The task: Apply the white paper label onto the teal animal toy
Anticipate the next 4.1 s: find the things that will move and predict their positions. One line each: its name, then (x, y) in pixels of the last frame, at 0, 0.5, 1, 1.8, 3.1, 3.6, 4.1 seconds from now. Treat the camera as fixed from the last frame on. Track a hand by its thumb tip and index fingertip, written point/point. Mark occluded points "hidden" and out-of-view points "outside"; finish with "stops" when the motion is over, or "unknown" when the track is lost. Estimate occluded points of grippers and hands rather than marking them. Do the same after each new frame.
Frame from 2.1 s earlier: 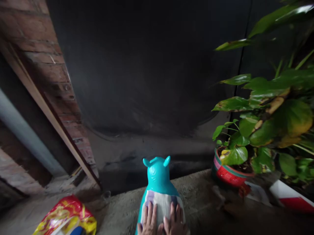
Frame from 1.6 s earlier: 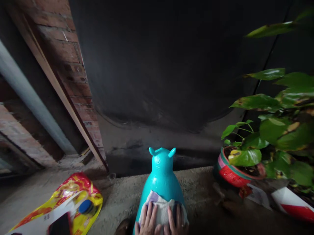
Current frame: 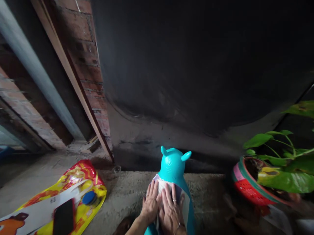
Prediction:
white and purple cloth: (166, 199) (166, 205) (165, 219) (165, 206) (165, 200) (163, 222) (165, 196)
left hand: (159, 193)/(156, 182) (161, 207)/(157, 193) (160, 222)/(157, 205) (157, 207)/(154, 195) (155, 198)/(152, 189) (152, 227)/(151, 210) (157, 194)/(154, 184)

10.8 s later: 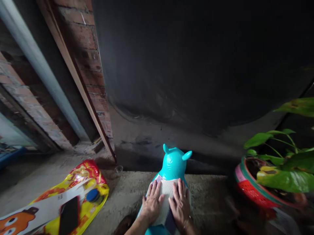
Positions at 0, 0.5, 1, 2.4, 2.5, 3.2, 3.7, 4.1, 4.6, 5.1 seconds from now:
white and purple cloth: (167, 196) (167, 211) (164, 208) (164, 211) (164, 202) (166, 212) (166, 205) (168, 195) (164, 219) (166, 212)
left hand: (162, 196)/(159, 184) (159, 218)/(158, 201) unknown
right hand: (171, 200)/(174, 186) (167, 225)/(173, 210) (174, 208)/(181, 201) (166, 216)/(169, 203) (166, 206)/(169, 194) (165, 227)/(166, 216) (159, 220)/(165, 207) (161, 203)/(165, 190) outside/(163, 222) unknown

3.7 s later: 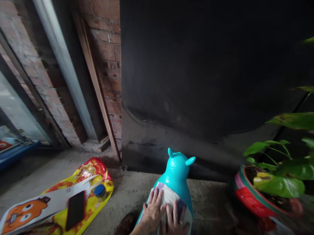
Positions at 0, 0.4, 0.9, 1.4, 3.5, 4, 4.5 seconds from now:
white and purple cloth: (168, 204) (171, 194) (166, 215) (168, 210) (169, 196) stops
left hand: (165, 203)/(162, 191) (165, 188)/(163, 179) (162, 221)/(160, 204) (162, 208)/(160, 195) unknown
right hand: (162, 217)/(167, 205) (164, 201)/(168, 190) (159, 234)/(165, 219) unknown

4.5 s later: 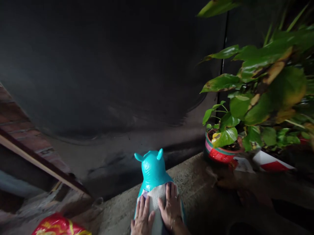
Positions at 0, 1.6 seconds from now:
right hand: (162, 197)/(168, 184) (166, 206)/(163, 191)

